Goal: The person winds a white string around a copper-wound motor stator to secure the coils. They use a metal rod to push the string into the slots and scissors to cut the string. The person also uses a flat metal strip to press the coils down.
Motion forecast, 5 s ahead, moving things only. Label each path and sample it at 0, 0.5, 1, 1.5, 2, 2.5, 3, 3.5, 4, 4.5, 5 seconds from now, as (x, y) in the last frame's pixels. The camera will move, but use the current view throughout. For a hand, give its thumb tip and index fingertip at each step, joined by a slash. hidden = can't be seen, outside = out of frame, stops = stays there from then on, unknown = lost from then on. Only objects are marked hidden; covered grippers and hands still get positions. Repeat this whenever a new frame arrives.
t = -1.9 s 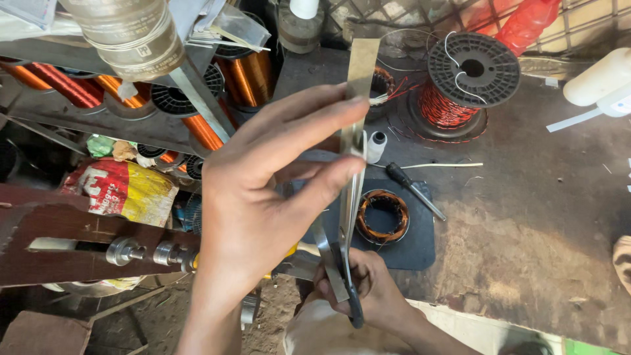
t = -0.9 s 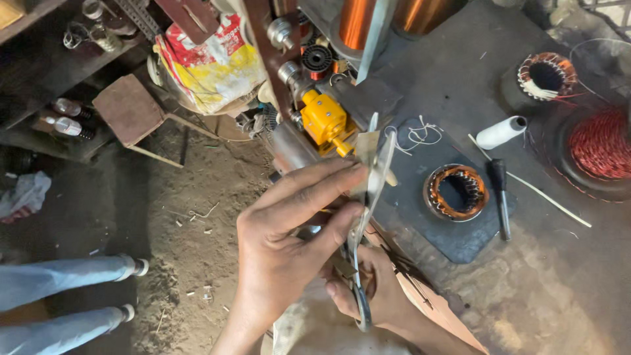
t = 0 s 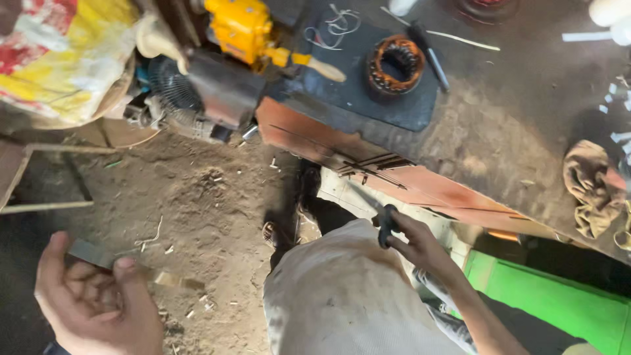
black-handled scissors: (380, 210) (449, 156) (441, 131) stops
thin flat strip: (138, 269) (294, 200) (387, 158) (448, 131) (450, 136) (453, 141) (454, 94) (395, 155) (404, 147) (400, 146) (434, 149)
copper-wound motor stator: (395, 65) (395, 65) (395, 65) (395, 65) (395, 65) (395, 65) (392, 91) (398, 88) (405, 80) (430, 64) (430, 62)
left hand: (120, 262)/(58, 240) (339, 211)/(339, 195) (528, 39)/(537, 8) (389, 108)/(378, 105) (362, 109)/(379, 98) (347, 118)/(355, 115) (359, 96)/(377, 85) (387, 110)/(399, 108) (394, 101)/(405, 98) (398, 64)/(406, 60) (449, 92)/(455, 86)
right hand: (388, 237)/(384, 211) (451, 183)/(460, 171) (489, 92)/(478, 78) (458, 138)/(453, 134) (385, 137)/(387, 121) (397, 132)/(387, 111) (402, 116)/(394, 102) (386, 143)/(375, 150) (390, 137)/(388, 134) (381, 133)/(375, 138) (468, 100)/(458, 108)

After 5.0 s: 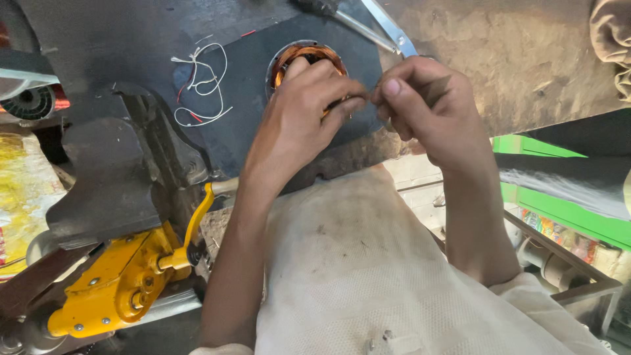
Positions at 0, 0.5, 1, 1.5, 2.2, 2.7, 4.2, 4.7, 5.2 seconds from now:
thin flat strip: (393, 144) (449, 154) (526, 154) (463, 138) (380, 176) (415, 127) hidden (380, 36) (396, 6)
copper-wound motor stator: (308, 77) (303, 87) (311, 92) (311, 92) (305, 93) (304, 98) (297, 93) stops
left hand: (361, 105)/(363, 90) (343, 83)/(342, 77) (315, 61)/(325, 56) (370, 29)/(373, 40) (234, 45)/(229, 29) (271, 103)/(255, 85) (282, 93)/(275, 90) (283, 89)/(269, 73) (281, 94)/(275, 84)
right hand: (396, 90)/(390, 101) (516, 147)/(502, 151) (584, 141)/(559, 148) (391, 170)/(400, 150) (348, 110)/(344, 106) (364, 52)/(371, 45) (325, 73)/(311, 69) (329, 77)/(309, 75) (338, 84)/(301, 77)

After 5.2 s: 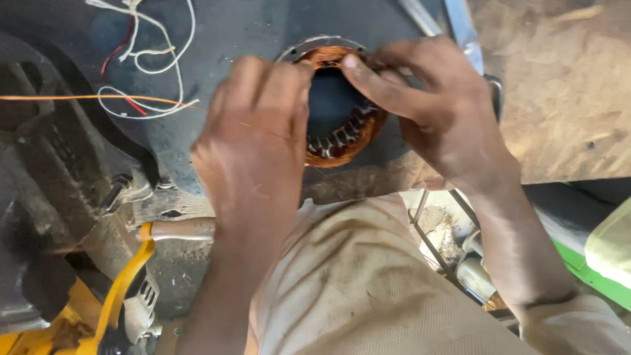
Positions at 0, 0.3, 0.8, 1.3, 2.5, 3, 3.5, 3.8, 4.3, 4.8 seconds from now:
thin flat strip: (572, 16) hidden hidden hidden hidden hidden (358, 82) (374, 86) (400, 92) (407, 98)
copper-wound motor stator: (330, 103) (333, 109) (360, 110) (339, 136) (338, 128) (334, 151) (345, 149) (347, 147) (350, 144) (367, 139)
left hand: (305, 89)/(301, 72) (307, 84)/(271, 7) (314, 161)/(274, 98) (304, 89)/(291, 85) (337, 156)/(296, 144) (320, 113)/(322, 96) (329, 89)/(325, 82) unknown
right hand: (392, 92)/(348, 72) (409, 161)/(402, 128) (429, 89)/(401, 67) (351, 38)/(319, 19) (392, 86)/(352, 79) (378, 87)/(363, 68) (390, 108)/(371, 89) unknown

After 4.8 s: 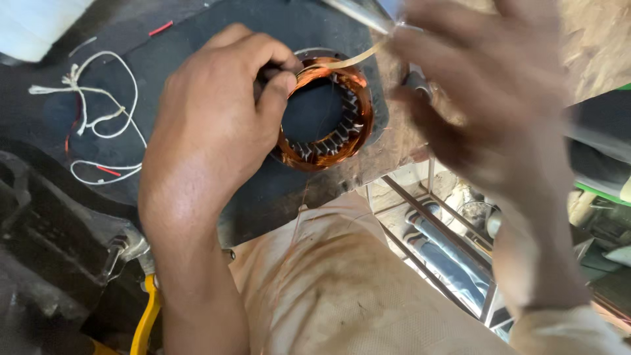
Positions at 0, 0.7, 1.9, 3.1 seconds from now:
thin flat strip: (353, 60) (469, 61) (412, 106) hidden
copper-wound motor stator: (319, 111) (314, 108) (346, 104) (346, 104)
left hand: (291, 74)/(286, 62) (296, 66)/(293, 67) (342, 18)/(344, 7) (214, 197)/(197, 184)
right hand: (419, 36)/(432, 25) (354, 100)/(344, 76) (392, 167)/(380, 149) (346, 28)/(339, 1)

